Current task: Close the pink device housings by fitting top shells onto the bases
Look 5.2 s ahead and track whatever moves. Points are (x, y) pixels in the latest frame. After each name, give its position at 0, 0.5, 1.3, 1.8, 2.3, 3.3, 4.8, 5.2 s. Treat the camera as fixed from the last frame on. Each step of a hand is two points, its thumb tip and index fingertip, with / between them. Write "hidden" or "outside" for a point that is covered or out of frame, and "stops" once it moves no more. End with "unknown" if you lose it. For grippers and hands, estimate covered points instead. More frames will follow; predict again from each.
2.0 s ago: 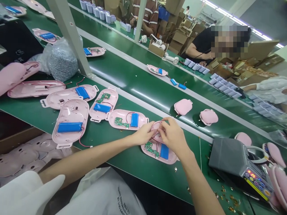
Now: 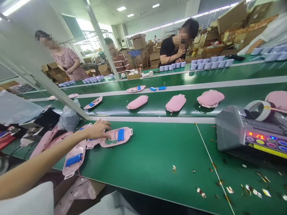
pink base with battery and circuit board: (116, 137) (138, 152) (133, 154) (133, 155) (135, 156) stops
pink top shell: hidden hidden (174, 161) (172, 148) (128, 141) (132, 142) (135, 140) (130, 140)
left hand: (113, 136)/(110, 130) (139, 148)/(132, 139) (116, 145)/(121, 144) (114, 146)/(120, 148) (115, 140)/(119, 141) (120, 142)/(123, 139) (125, 138)/(128, 136) (123, 139)/(128, 134)

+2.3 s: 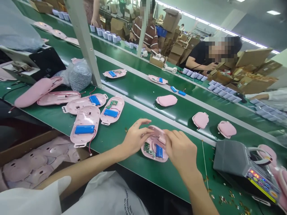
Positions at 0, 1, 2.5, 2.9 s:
left hand: (151, 132)/(153, 134) (152, 134)/(151, 131) (156, 132)/(153, 129) (150, 131)/(154, 127)
right hand: (170, 134)/(165, 132) (156, 132)/(156, 133) unknown

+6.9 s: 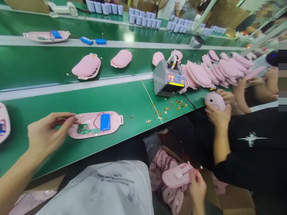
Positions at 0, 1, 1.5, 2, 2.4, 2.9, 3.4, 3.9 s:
pink base with battery and circuit board: (95, 124) (92, 130) stops
pink top shell: (178, 176) (103, 112) (100, 115) (95, 115) (101, 112) stops
left hand: (74, 116)/(74, 118) (65, 117)/(61, 110) (65, 114)/(69, 112) (66, 111)/(69, 110) (65, 113)/(69, 111) (62, 118)/(67, 111) (64, 118)/(70, 110) (63, 119)/(70, 110)
right hand: (189, 171)/(185, 168) (72, 108)/(76, 107) (124, 93)/(126, 92) (222, 99)/(206, 102) (178, 95)/(178, 97) (66, 109)/(73, 112) (66, 109)/(74, 112) (68, 110)/(75, 111)

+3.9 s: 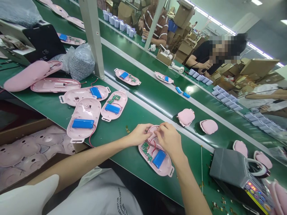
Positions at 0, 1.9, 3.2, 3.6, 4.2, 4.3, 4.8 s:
pink top shell: (155, 136) (171, 98) stops
pink base with battery and circuit board: (127, 77) hidden (158, 163) (163, 166) (163, 164) stops
pink top shell: hidden hidden hidden hidden outside outside (165, 150)

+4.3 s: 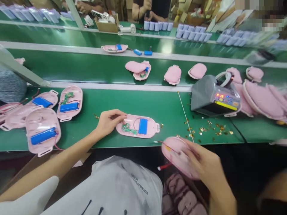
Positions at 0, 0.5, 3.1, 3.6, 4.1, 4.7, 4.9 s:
pink top shell: (182, 156) (138, 117) hidden hidden (130, 117) (139, 119) (137, 118)
left hand: (127, 116)/(127, 118) (116, 111)/(118, 111) unknown
right hand: (188, 152)/(184, 144) (125, 106)/(122, 102) (213, 110)/(208, 115) (200, 120)/(198, 118) (223, 108)/(213, 112) (181, 106)/(181, 109) (128, 105)/(129, 110)

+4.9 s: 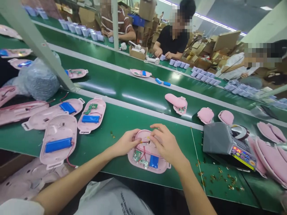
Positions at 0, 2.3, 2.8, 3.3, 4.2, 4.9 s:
pink top shell: (148, 143) (145, 90) stops
pink base with battery and circuit board: (92, 115) hidden (142, 141) (147, 146) (138, 155) (138, 155)
pink top shell: hidden hidden hidden hidden (147, 146) (139, 138)

